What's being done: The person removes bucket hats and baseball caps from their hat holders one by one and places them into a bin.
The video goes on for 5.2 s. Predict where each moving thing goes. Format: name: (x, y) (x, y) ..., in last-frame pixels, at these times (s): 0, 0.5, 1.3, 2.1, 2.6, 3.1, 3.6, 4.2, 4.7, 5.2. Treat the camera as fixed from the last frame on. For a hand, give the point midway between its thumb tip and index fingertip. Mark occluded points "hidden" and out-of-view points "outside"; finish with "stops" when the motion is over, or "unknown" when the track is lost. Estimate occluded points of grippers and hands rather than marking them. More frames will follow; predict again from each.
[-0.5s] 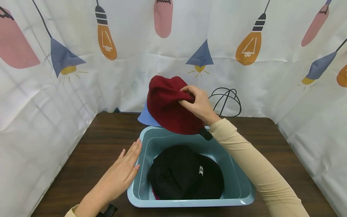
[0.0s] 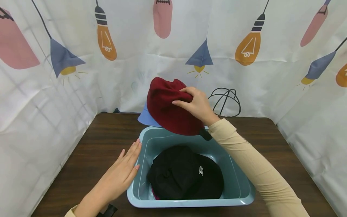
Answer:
dark red bucket hat: (173, 106) (173, 106) (181, 106) (189, 110) (191, 127) (192, 150) (188, 168) (186, 170) (185, 172) (185, 173)
right hand: (171, 98) (175, 97) (186, 94) (203, 97) (207, 112) (201, 136) (196, 153) (186, 155) (183, 159) (181, 164)

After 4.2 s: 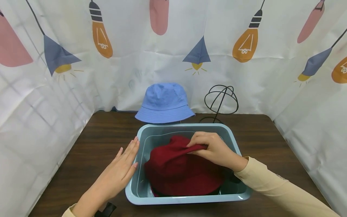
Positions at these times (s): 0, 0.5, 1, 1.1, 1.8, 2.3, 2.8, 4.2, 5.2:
right hand: (183, 152) (181, 157) (179, 162) (179, 161) (175, 159) (175, 160) (176, 163) (177, 132) (173, 98)

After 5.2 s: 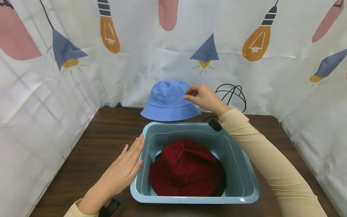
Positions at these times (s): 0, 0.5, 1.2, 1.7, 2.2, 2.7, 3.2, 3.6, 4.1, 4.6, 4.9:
light blue bucket hat: (171, 101) (171, 101) (171, 101) (169, 102) (169, 100) (171, 94) (169, 92) (172, 94) (179, 99) stops
right hand: (179, 96) (180, 82) (175, 82) (173, 82) (170, 83) (172, 73) (171, 70) (174, 71) (172, 81) (177, 80) (179, 80)

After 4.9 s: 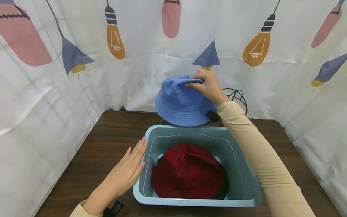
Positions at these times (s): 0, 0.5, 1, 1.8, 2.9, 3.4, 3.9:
light blue bucket hat: (184, 102) (187, 106) (185, 119) (192, 150) (194, 160) (193, 164) hidden
right hand: (182, 84) (187, 97) (193, 128) (196, 164) (187, 166) (185, 168) unknown

